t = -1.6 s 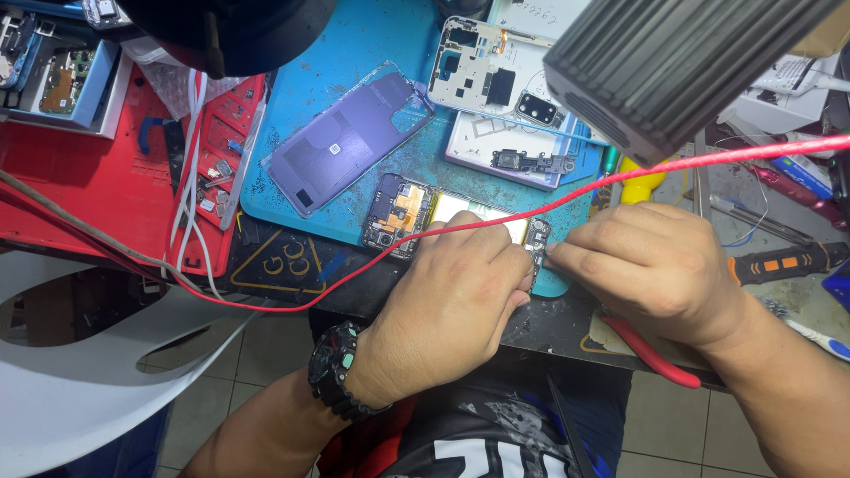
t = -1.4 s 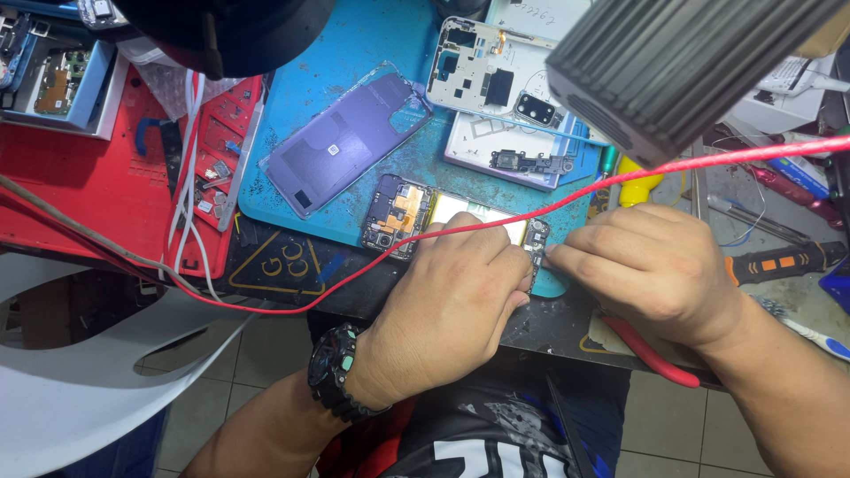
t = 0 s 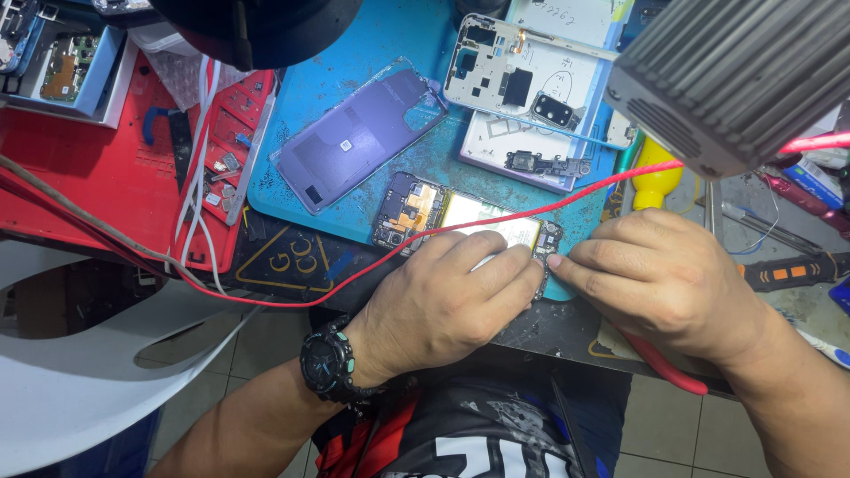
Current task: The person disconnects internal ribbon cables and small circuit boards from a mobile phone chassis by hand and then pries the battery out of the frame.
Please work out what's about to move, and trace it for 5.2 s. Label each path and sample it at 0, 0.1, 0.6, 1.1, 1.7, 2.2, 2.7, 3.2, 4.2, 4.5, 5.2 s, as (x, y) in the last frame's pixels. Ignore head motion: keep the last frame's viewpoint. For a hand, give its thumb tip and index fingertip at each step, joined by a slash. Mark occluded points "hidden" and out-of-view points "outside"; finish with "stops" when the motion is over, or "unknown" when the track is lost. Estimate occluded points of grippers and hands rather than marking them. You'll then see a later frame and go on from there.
left hand: (526, 304)/(535, 268) (524, 301)/(536, 269) (523, 298)/(534, 262) (522, 305)/(536, 253) (533, 320)/(549, 236) (518, 323)/(546, 238) (519, 296)/(520, 282) (501, 303)/(495, 281) (484, 301)/(480, 289) (484, 297)/(474, 291) (485, 301)/(482, 288)
right hand: (591, 294)/(556, 260) (590, 292)/(556, 263) (579, 272)/(562, 246) (595, 286)/(557, 252) (595, 282)/(560, 248) (569, 273)/(566, 247) (581, 308)/(544, 276) (573, 314)/(538, 287) (561, 308)/(533, 296) (558, 307)/(537, 299) (551, 299)/(530, 286)

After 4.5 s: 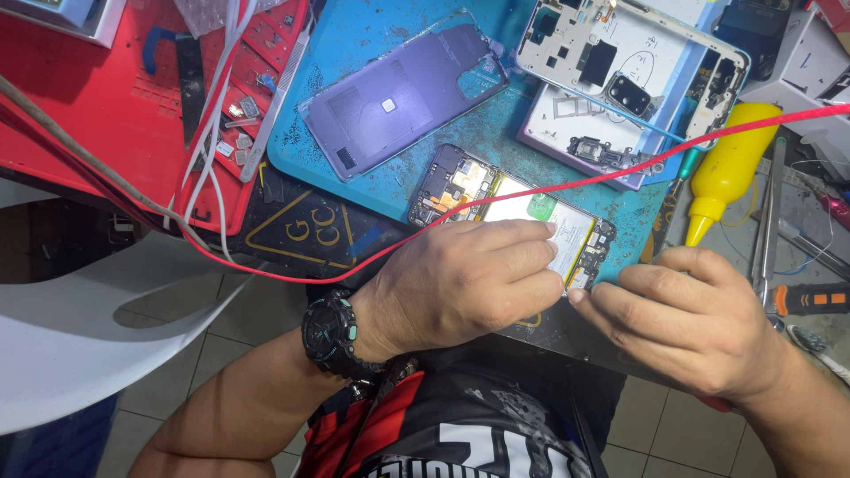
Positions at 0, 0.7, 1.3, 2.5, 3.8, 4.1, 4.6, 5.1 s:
opened phone chassis with battery: (511, 222) (510, 222) (509, 224) (513, 224) (553, 296) (539, 321) (530, 335) (520, 343)
left hand: (540, 292)/(530, 284) (538, 296)/(538, 281) (538, 300)/(539, 281) (548, 287)/(553, 278) (587, 311)/(649, 265) (594, 343)/(640, 315) (561, 357)/(609, 321) (535, 377)/(600, 316)
right hand: (604, 306)/(585, 296) (596, 296)/(579, 281) (591, 292)/(592, 272) (601, 295)/(611, 243) (670, 331)/(650, 285) (622, 363)/(608, 335) (605, 364)/(595, 346) (613, 360)/(584, 342)

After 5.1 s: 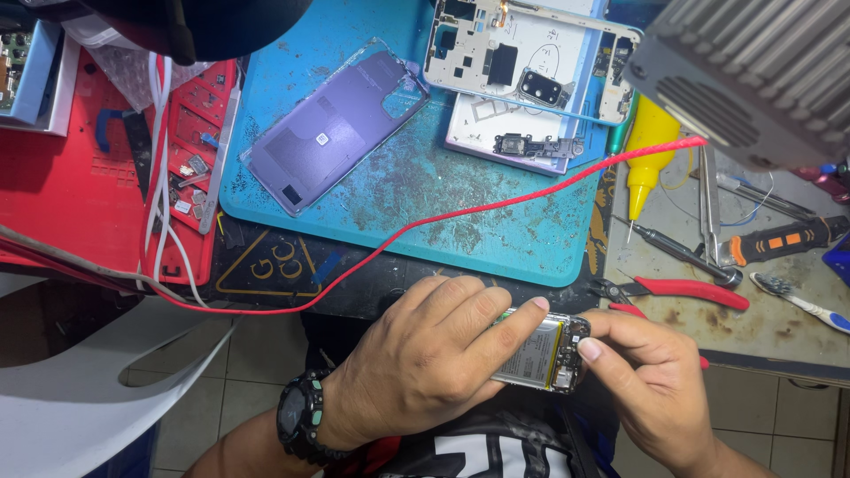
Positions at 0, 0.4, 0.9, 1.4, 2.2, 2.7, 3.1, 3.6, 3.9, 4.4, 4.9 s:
opened phone chassis with battery: (489, 341) (490, 346) (486, 336) (498, 316) (504, 360) (497, 351) (498, 355) (499, 356) (496, 359) (501, 350) (507, 344)
left hand: (500, 373)/(542, 303) (499, 393)/(540, 306) (498, 386)/(533, 295) (530, 360)/(530, 261) (503, 327)/(507, 308) (505, 323)/(500, 311) (498, 324)/(498, 313) (501, 327)/(501, 322) (502, 328)/(506, 320) (509, 321)/(503, 308) (516, 325)/(508, 307)
right hand: (590, 345)/(561, 331) (585, 343)/(564, 338) (578, 348)/(552, 341) (579, 342)/(567, 301) (561, 361)/(552, 317) (555, 356)/(548, 314) (558, 348)/(549, 310) (558, 349)/(547, 311) (559, 341)/(546, 308) (550, 330)/(537, 313) (538, 333)/(530, 314)

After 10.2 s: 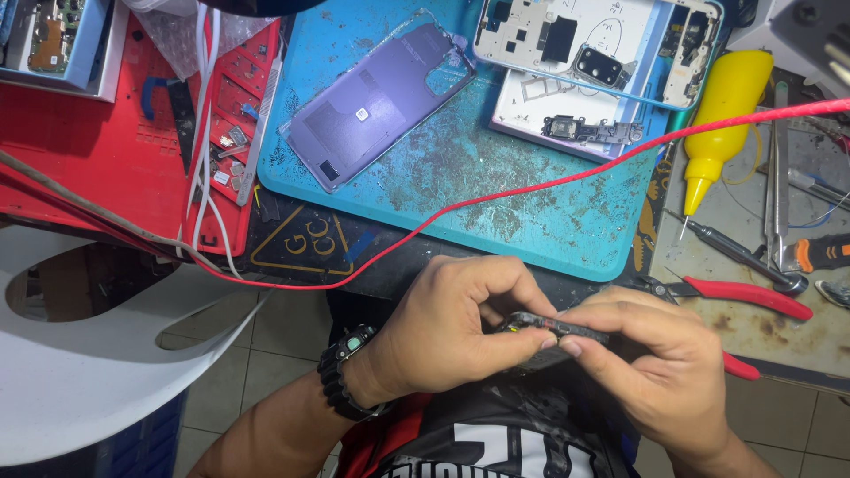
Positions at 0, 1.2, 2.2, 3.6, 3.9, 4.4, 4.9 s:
opened phone chassis with battery: (547, 343) (541, 368) (534, 386) (538, 368) stops
left hand: (546, 337)/(544, 318) (536, 378)/(521, 359) (531, 395)/(515, 380) (542, 381)/(532, 362) stops
right hand: (569, 342)/(565, 320) (558, 373)/(607, 363) (561, 389)/(590, 402) (571, 381)/(574, 374) (582, 364)/(576, 359) (582, 376)/(576, 370) (573, 380)/(576, 368)

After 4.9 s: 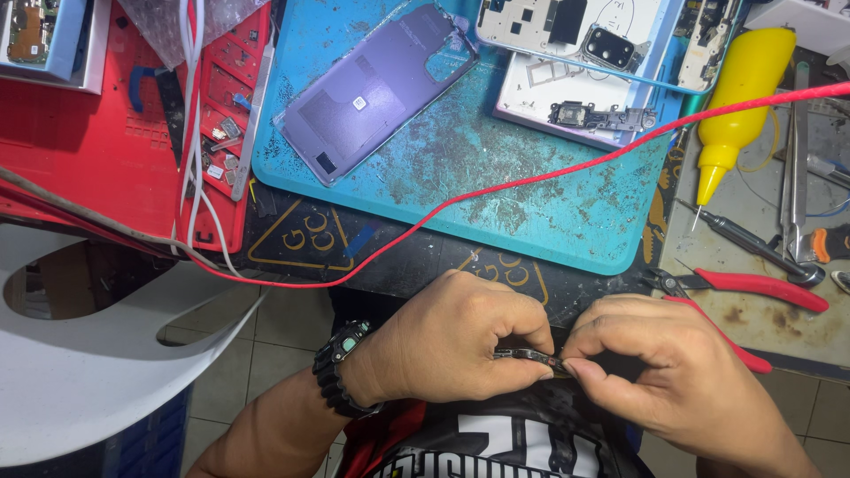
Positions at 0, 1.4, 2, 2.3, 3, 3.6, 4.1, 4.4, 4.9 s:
opened phone chassis with battery: (538, 358) (545, 360) (616, 310) (627, 285) (590, 335) (565, 329) (553, 337) (562, 330) (557, 337)
left hand: (545, 376)/(539, 355) (544, 371)/(537, 349) (505, 324)/(524, 247) (533, 358)/(524, 212) (489, 340)/(518, 222) (562, 352)/(559, 340) (546, 345)/(540, 335) (560, 344)/(558, 328) (554, 346)/(539, 338)
right hand: (576, 374)/(579, 362) (549, 382)/(562, 348) (699, 322)/(748, 253) (710, 301)/(780, 233) (620, 421)/(606, 345) (552, 393)/(566, 336) (547, 396)/(570, 371) (549, 397)/(568, 345) (549, 401)/(563, 355)

